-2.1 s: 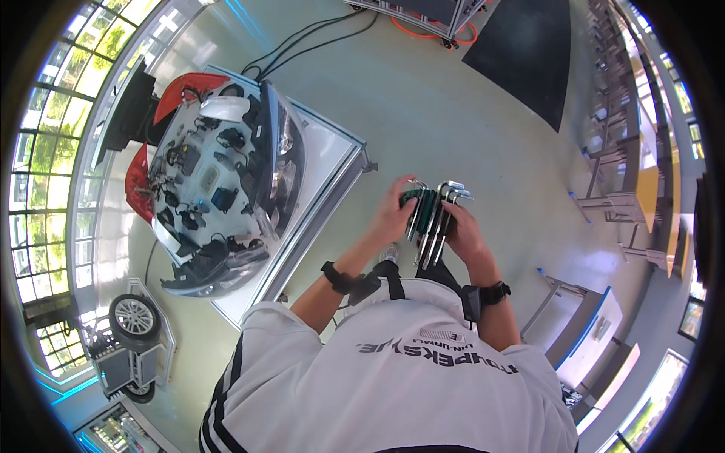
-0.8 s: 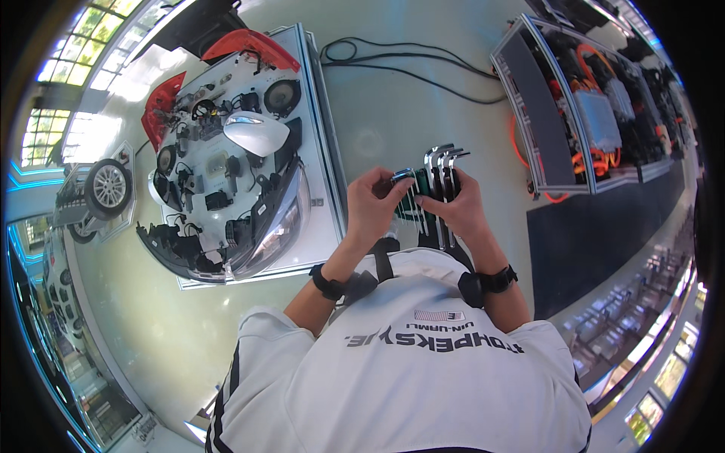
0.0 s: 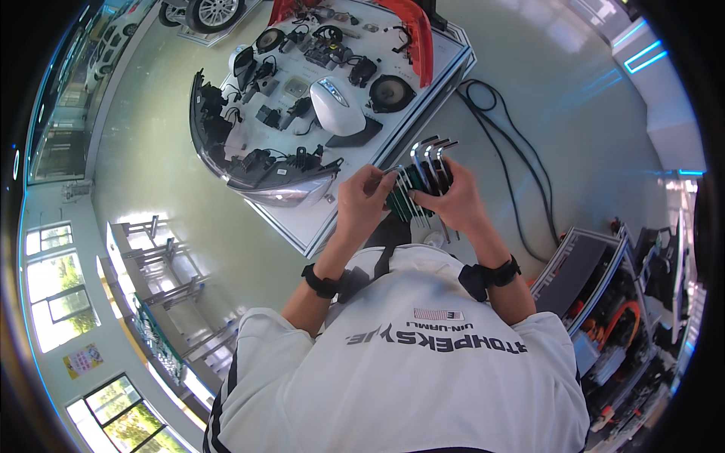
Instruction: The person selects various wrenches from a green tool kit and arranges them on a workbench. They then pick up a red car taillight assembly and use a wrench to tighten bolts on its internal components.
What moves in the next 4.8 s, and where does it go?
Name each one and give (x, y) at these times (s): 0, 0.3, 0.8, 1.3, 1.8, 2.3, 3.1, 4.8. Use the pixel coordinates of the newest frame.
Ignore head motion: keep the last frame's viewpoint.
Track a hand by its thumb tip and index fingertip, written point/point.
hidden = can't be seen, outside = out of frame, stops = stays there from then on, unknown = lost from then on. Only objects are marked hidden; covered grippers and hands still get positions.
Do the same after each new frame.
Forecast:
hex key set in green holder: (420, 181) (412, 122) (423, 68) (461, 64) (450, 50) (447, 71) (448, 111) (449, 58)
silver L-shaped hex key: hidden hidden hidden hidden (430, 70) (435, 97) (429, 123) (451, 74)
left hand: (395, 176)/(387, 185) (396, 131)/(387, 142) (407, 81)/(400, 81) (435, 80)/(430, 84) (428, 61)/(420, 57) (423, 87)/(416, 88) (402, 115)/(401, 118) (436, 96)/(448, 98)
right hand: (416, 195)/(424, 172) (413, 142)/(422, 125) (426, 83)/(428, 73) (462, 77)/(453, 67) (452, 65)/(446, 57) (444, 91)/(440, 83) (432, 121)/(430, 120) (451, 65)/(451, 66)

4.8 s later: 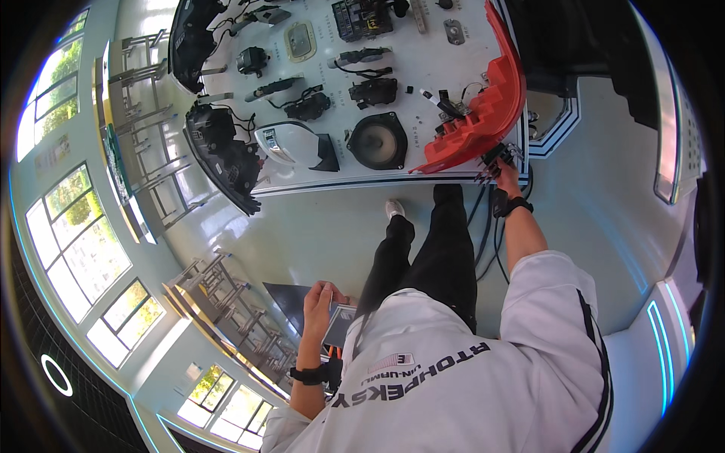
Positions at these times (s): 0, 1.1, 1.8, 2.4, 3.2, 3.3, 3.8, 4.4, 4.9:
silver L-shaped hex key: (339, 304) (375, 219) (410, 171) (413, 141) hidden hidden hidden hidden hidden
left hand: (327, 284)/(335, 291) (368, 197)/(378, 207) (402, 164)/(405, 164) (393, 173)/(390, 168) (342, 294)/(345, 288) (330, 293)/(333, 287) (290, 306)/(293, 304) (233, 257)/(236, 257) (156, 210)/(158, 208)
right hand: (496, 156)/(497, 155) (390, 223)/(388, 231) (507, 197)/(503, 199) (537, 228)/(534, 230) (484, 214)/(485, 222) (471, 232)/(475, 235) (296, 210)/(303, 205) (217, 158)/(223, 158) (210, 156)/(213, 156)

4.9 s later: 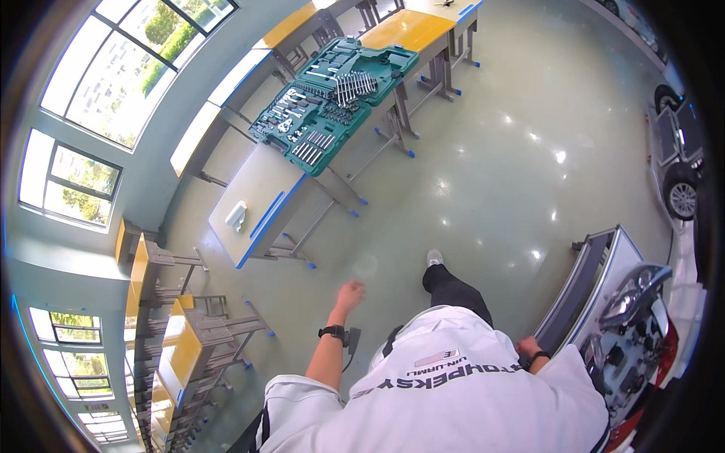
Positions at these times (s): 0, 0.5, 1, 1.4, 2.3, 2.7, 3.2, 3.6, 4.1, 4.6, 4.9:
small silver combination wrench: hidden hidden hidden hidden hidden hidden (383, 89) (381, 90) (366, 79) (445, 137) (472, 184)
left hand: (362, 287)/(363, 283) (341, 156)/(343, 156) (355, 116)/(347, 120) (353, 118)/(343, 118) (377, 98)/(366, 87) (377, 97)/(366, 85) (378, 92)/(367, 83) (376, 92)/(364, 86) (365, 86)/(374, 87) (458, 141)/(457, 138) (495, 175)/(491, 174)
right hand: (516, 345)/(517, 348) (451, 111)/(449, 113) (422, 85)/(421, 89) (379, 87)/(379, 91) (378, 90)/(383, 94) (379, 87)/(383, 90) (377, 84)/(383, 86) (374, 87)/(380, 89) (358, 74)/(361, 78) (434, 131)/(433, 135) (460, 176)/(458, 176)

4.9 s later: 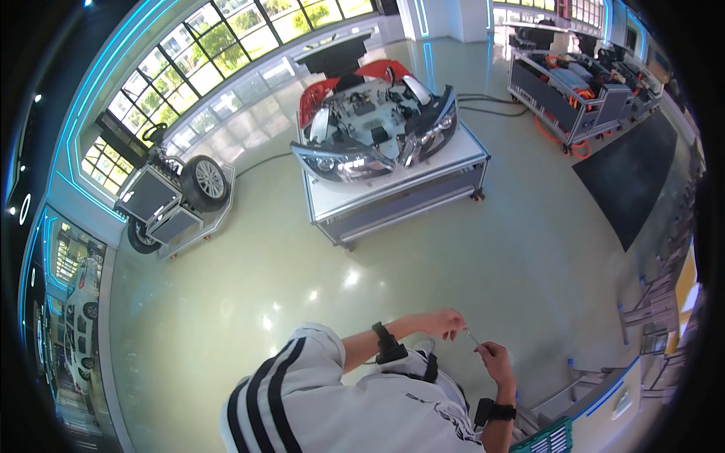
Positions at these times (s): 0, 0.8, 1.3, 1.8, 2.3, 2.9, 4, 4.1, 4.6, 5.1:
small silver combination wrench: (472, 337) (530, 168) (589, 231) (551, 126) (514, 85) (457, 74) (391, 73) stops
left hand: (463, 327)/(460, 332) (472, 199)/(464, 202) (486, 112)/(482, 113) (483, 97)/(479, 102) (456, 77)/(453, 81) (436, 72)/(435, 75) (396, 94)/(394, 95) (395, 94)/(393, 95) (396, 90)/(395, 93) (386, 81)/(387, 81)
right hand: (480, 349)/(478, 352) (534, 172)/(537, 181) (585, 236)/(585, 237) (551, 128)/(552, 132) (517, 85)/(517, 88) (460, 74)/(463, 74) (396, 73)/(394, 74) stops

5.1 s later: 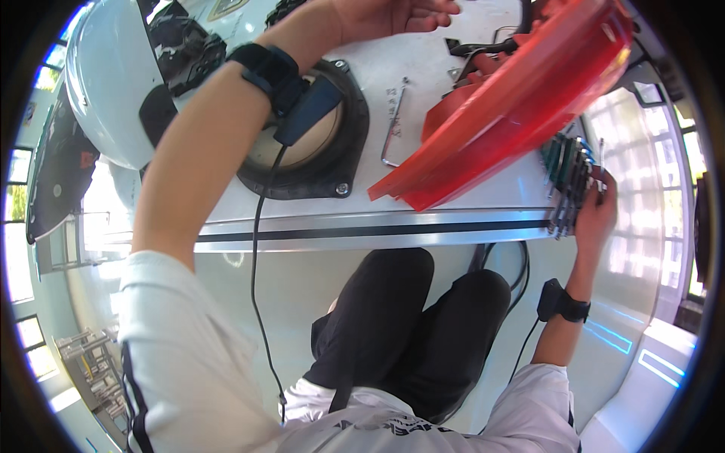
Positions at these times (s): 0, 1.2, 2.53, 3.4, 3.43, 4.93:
small silver combination wrench: (602, 157) (605, 173) (583, 151) (577, 146) (577, 147) (572, 150)
left hand: outside (480, 47)/(478, 58) (486, 49)/(469, 65) (486, 51)/(466, 66) (487, 50)/(467, 65) (485, 7)/(478, 40)
right hand: (596, 186)/(597, 170) (599, 185)/(599, 186) (540, 145)/(564, 136) (535, 145)/(557, 135) (535, 145)/(556, 136) (537, 148)/(552, 142)

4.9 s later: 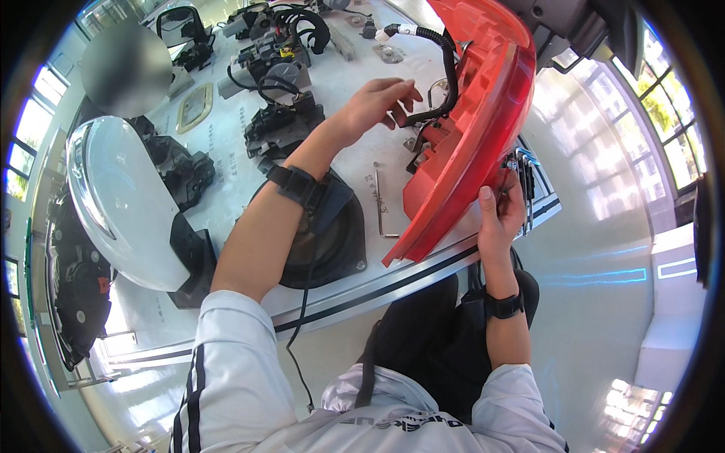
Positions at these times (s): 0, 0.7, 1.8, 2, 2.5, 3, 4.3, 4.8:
left hand: (413, 83)/(415, 112) (419, 99)/(418, 121) (423, 98)/(420, 122) (425, 109)/(421, 127) (424, 118)/(422, 128) (425, 116)/(421, 129) (383, 141)/(367, 141) (377, 166)/(362, 166)

